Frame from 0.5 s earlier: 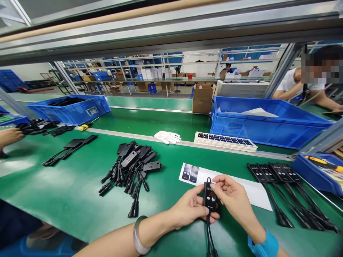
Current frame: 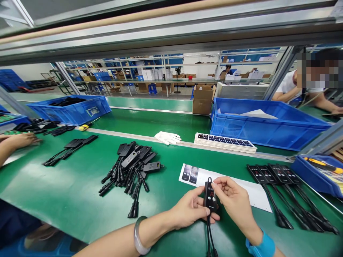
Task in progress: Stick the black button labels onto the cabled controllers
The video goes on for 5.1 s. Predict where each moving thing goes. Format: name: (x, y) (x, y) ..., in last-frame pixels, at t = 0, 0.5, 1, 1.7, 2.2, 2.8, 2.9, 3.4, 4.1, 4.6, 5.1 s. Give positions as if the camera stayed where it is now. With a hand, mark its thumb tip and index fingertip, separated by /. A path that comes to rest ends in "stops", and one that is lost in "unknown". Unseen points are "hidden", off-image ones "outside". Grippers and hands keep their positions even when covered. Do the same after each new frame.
black cabled controller: (210, 198) (204, 193) (203, 191) (262, 171) (257, 176) stops
black button label: (212, 197) (204, 192) (203, 191) (262, 171) (257, 176) stops
white label backing sheet: (225, 186) (225, 186) (225, 186) (222, 185) (224, 191) (232, 199) (231, 199) (201, 158) stops
black cabled controller: (152, 166) (152, 166) (152, 166) (152, 166) (152, 166) (152, 166) (152, 166) (146, 162) (176, 170) (199, 190) (204, 194)
black button label: (194, 175) (194, 175) (194, 175) (194, 175) (194, 175) (198, 188) (198, 189) (209, 178) (214, 179) (215, 185) (206, 193)
left hand: (216, 212)/(216, 189) (204, 186)/(212, 187) (208, 190)/(207, 182) (213, 219)/(218, 198) (217, 229)/(222, 203) (188, 186)/(190, 167) (187, 183)/(188, 166) (158, 168)/(160, 161) (173, 156)/(179, 167) (203, 210)/(205, 187) (211, 217)/(208, 192)
right hand: (213, 184)/(213, 184) (204, 192)/(205, 176) (207, 187)/(202, 173) (264, 174)/(264, 166) (223, 173)/(218, 168) (205, 179)/(203, 182) (206, 180)/(203, 183) (220, 178)/(219, 177) (223, 176)/(222, 176) (222, 177)/(222, 178) (207, 183)/(209, 185)

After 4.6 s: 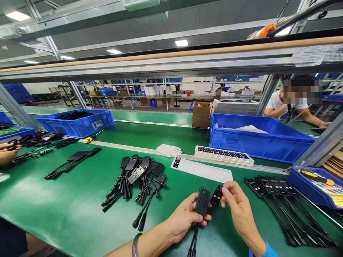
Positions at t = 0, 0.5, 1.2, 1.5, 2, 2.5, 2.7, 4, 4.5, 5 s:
white label backing sheet: (202, 170) (202, 170) (202, 170) (202, 170) (202, 170) (202, 170) (202, 170) (214, 195) (203, 188) (202, 183)
black cabled controller: (202, 203) (206, 207) (207, 207) (208, 208) (202, 201) (202, 203) (202, 196) hidden hidden hidden
black button label: (217, 196) (208, 205) (210, 205) (210, 206) (203, 200) (202, 202) (203, 195) hidden hidden hidden
black cabled controller: (159, 181) (159, 181) (159, 181) (159, 181) (159, 181) (159, 181) (159, 181) (159, 181) (167, 175) (175, 168)
black button label: (176, 163) (176, 163) (176, 163) (176, 163) (176, 163) (176, 163) (176, 163) (176, 163) (196, 176) (216, 189)
left hand: (206, 223)/(207, 199) (214, 230)/(211, 204) (215, 220)/(213, 204) (216, 221)/(213, 205) (200, 194)/(208, 198) (205, 199)/(205, 198) (198, 190)/(204, 189) (221, 228)/(213, 194) (178, 177)/(179, 167) (175, 172)/(176, 173)
right hand: (223, 188)/(223, 190) (209, 195)/(211, 197) (209, 196)/(211, 198) (209, 197)/(212, 198) (202, 210)/(201, 188) (205, 201)/(200, 187) (204, 204)/(204, 184) (191, 176)/(189, 177) (203, 174)/(202, 174) (225, 184)/(224, 186)

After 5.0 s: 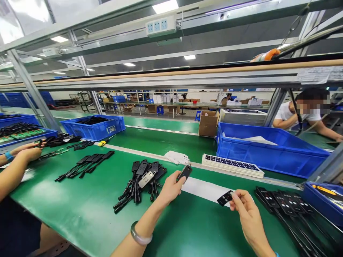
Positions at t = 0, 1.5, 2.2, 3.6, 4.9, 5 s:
black cabled controller: (184, 174) (218, 218) (213, 211) (301, 202) hidden hidden
black button label: (225, 198) (221, 215) (213, 209) hidden hidden hidden
left hand: (184, 178)/(185, 180) (226, 232)/(222, 210) (211, 204)/(218, 207) (212, 201)/(215, 205) (216, 227)/(220, 222) (215, 228)/(221, 222)
right hand: (234, 194)/(233, 196) (219, 205)/(222, 209) (209, 222)/(210, 198) (305, 203)/(300, 198) (216, 163)/(218, 160) (219, 166)/(218, 164)

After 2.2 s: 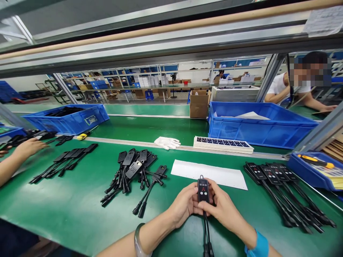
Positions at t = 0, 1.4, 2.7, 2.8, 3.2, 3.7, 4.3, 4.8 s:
black cabled controller: (203, 191) (285, 171) hidden hidden hidden hidden hidden hidden
white label backing sheet: hidden (221, 141) (221, 142) (221, 142) (212, 150) (222, 215) (218, 246) (219, 252)
left hand: (201, 187)/(208, 188) (201, 184)/(206, 185) (206, 206)/(210, 200) (206, 206)/(211, 200) (183, 166)/(191, 169) (183, 196)/(188, 197) (166, 255)/outside (181, 244)/(177, 242)
right hand: (200, 203)/(201, 179) (289, 172)/(284, 168) (207, 144)/(208, 141) (210, 147)/(209, 145) (211, 158)/(204, 156) (201, 195)/(196, 196) (190, 256)/outside outside/(188, 253)

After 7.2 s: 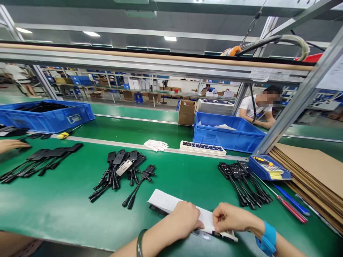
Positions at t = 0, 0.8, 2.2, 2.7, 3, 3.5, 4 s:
white label backing sheet: (192, 215) (190, 217) (198, 218) (200, 176) (189, 162) (181, 154) (180, 155)
black button label: hidden hidden hidden (227, 191) (227, 191) (220, 159) (205, 170)
left hand: (203, 229)/(194, 219) (205, 238)/(193, 222) (171, 200)/(170, 199) (167, 174)/(167, 161) (162, 153)/(159, 158) (156, 155)/(155, 158) (150, 168)/(147, 169)
right hand: (218, 233)/(218, 235) (224, 244)/(222, 240) (227, 225)/(224, 225) (228, 180)/(225, 186) (219, 159)/(219, 160) (226, 160)/(229, 159) (213, 168)/(214, 168)

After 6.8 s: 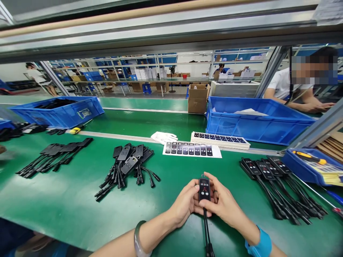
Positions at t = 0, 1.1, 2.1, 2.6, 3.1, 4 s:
white label backing sheet: (192, 150) (191, 150) (191, 157) stops
black cabled controller: (204, 191) (256, 164) hidden hidden hidden hidden
black button label: (204, 190) (256, 164) hidden hidden hidden hidden
black cabled controller: hidden hidden hidden (124, 157) (178, 167) (205, 191)
black button label: (210, 151) (210, 151) (217, 151) (213, 171) (213, 184) (206, 190)
left hand: (202, 184)/(206, 186) (185, 167)/(180, 155) (184, 169)/(180, 156) (126, 161)/(127, 159) (185, 167)/(182, 167) (210, 206)/(208, 188)
right hand: (201, 201)/(203, 174) (262, 167)/(259, 161) (229, 149)/(228, 150) (227, 165)/(227, 165) (220, 170)/(218, 172) (209, 180)/(209, 182)

